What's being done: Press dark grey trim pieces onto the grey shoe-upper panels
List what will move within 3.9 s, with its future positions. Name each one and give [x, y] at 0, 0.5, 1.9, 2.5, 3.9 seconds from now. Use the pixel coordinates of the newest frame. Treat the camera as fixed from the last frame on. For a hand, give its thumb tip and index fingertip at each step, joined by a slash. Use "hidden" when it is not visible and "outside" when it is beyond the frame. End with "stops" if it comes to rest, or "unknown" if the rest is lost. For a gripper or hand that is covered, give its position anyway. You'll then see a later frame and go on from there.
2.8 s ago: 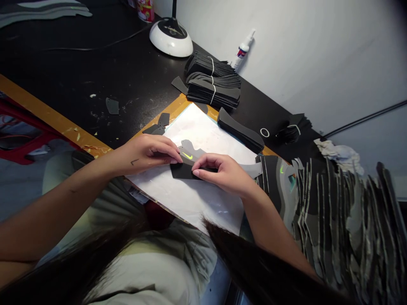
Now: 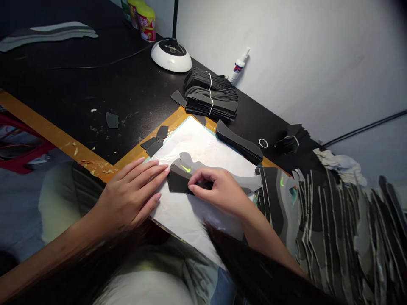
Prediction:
grey shoe-upper panel with green swoosh: [205, 166] [205, 166] [216, 170] [212, 171] [211, 173]
left hand: [157, 194]/[172, 171] [162, 196]/[174, 170] [173, 224]/[182, 185] [172, 224]/[181, 185] [182, 214]/[186, 183]

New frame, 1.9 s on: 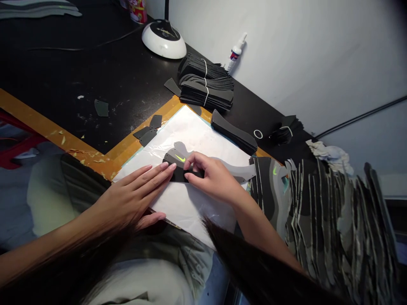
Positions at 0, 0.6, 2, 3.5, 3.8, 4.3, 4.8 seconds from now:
left hand: [168, 212]/[176, 174] [166, 212]/[175, 174] [176, 202]/[180, 172] [193, 210]/[197, 169] [194, 210]/[195, 169] [192, 213]/[201, 178] [191, 213]/[200, 178]
right hand: [189, 176]/[186, 171] [188, 176]/[189, 173] [188, 172]/[187, 171] [201, 176]/[206, 176] [201, 176]/[207, 177] [203, 177]/[208, 177] [206, 176]/[212, 176]

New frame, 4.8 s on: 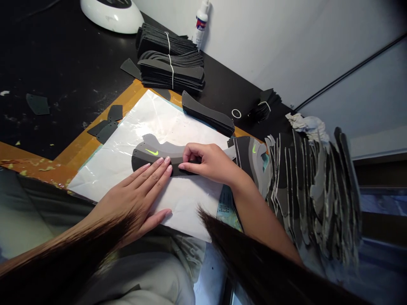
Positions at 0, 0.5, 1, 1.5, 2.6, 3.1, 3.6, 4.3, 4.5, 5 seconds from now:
dark grey trim piece: [176, 170] [177, 170] [178, 170] [183, 170] [185, 169] [186, 169] [184, 169] [180, 168] [179, 168] [183, 168]
left hand: [168, 207]/[173, 170] [168, 207]/[174, 170] [172, 208]/[178, 170] [176, 209]/[183, 171] [178, 208]/[190, 171] [180, 207]/[189, 170] [182, 207]/[191, 171] [186, 206]/[195, 169] [185, 205]/[194, 169] [183, 203]/[196, 169]
right hand: [180, 167]/[187, 166] [180, 166]/[187, 165] [181, 166]/[187, 165] [188, 165]/[192, 164] [189, 164]/[195, 163] [190, 165]/[196, 164] [190, 165]/[195, 165] [194, 164]/[195, 164] [194, 164]/[197, 164] [197, 175]/[200, 165]

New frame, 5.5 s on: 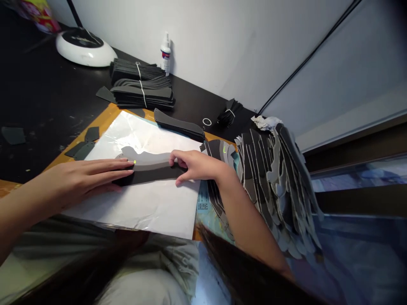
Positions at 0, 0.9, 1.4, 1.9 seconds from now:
grey shoe-upper panel with green swoosh: [155, 159] [147, 151] [145, 154] [117, 129]
dark grey trim piece: [155, 175] hidden hidden [117, 143]
left hand: [118, 188]/[136, 173] [111, 138]/[104, 122] [113, 141]/[105, 129] [57, 134]/[58, 147]
right hand: [177, 184]/[172, 169] [173, 143]/[175, 140] [172, 144]/[176, 145] [151, 136]/[155, 123]

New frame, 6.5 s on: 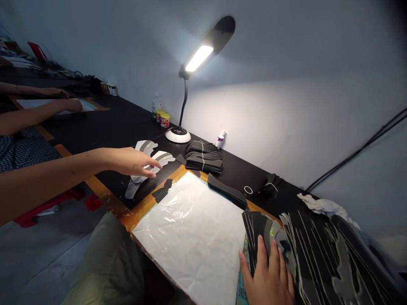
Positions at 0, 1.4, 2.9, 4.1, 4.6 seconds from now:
grey shoe-upper panel with green swoosh: [266, 247] [191, 212] [192, 224] [187, 226] [188, 226]
left hand: [150, 171]/[162, 169] [239, 214]/[233, 211] [233, 226]/[241, 223] [209, 186]/[219, 180] [217, 189]/[220, 182]
right hand: [248, 250]/[261, 238] [235, 227]/[245, 211] [247, 257]/[244, 242] [204, 222]/[200, 215] [202, 224]/[200, 216]

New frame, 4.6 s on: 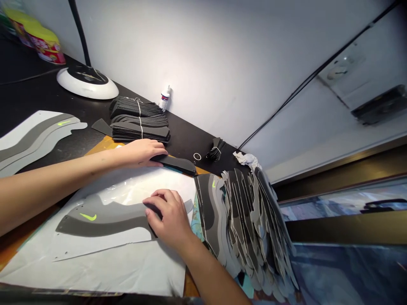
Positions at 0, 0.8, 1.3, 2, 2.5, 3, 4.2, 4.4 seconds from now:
dark grey trim piece: [174, 161] [172, 160] [155, 184] [119, 226] [106, 237] [100, 243] stops
left hand: [163, 165]/[167, 156] [162, 152]/[165, 153] [132, 174]/[150, 168] [105, 224]/[121, 214] [97, 229]/[108, 224] [79, 238]/[77, 237] [69, 249]/[67, 239] [68, 249]/[67, 239]
right hand: [146, 211]/[142, 203] [146, 210]/[141, 203] [181, 185]/[169, 184] [135, 221]/[139, 219] [130, 226]/[134, 226] [119, 236]/[123, 238] stops

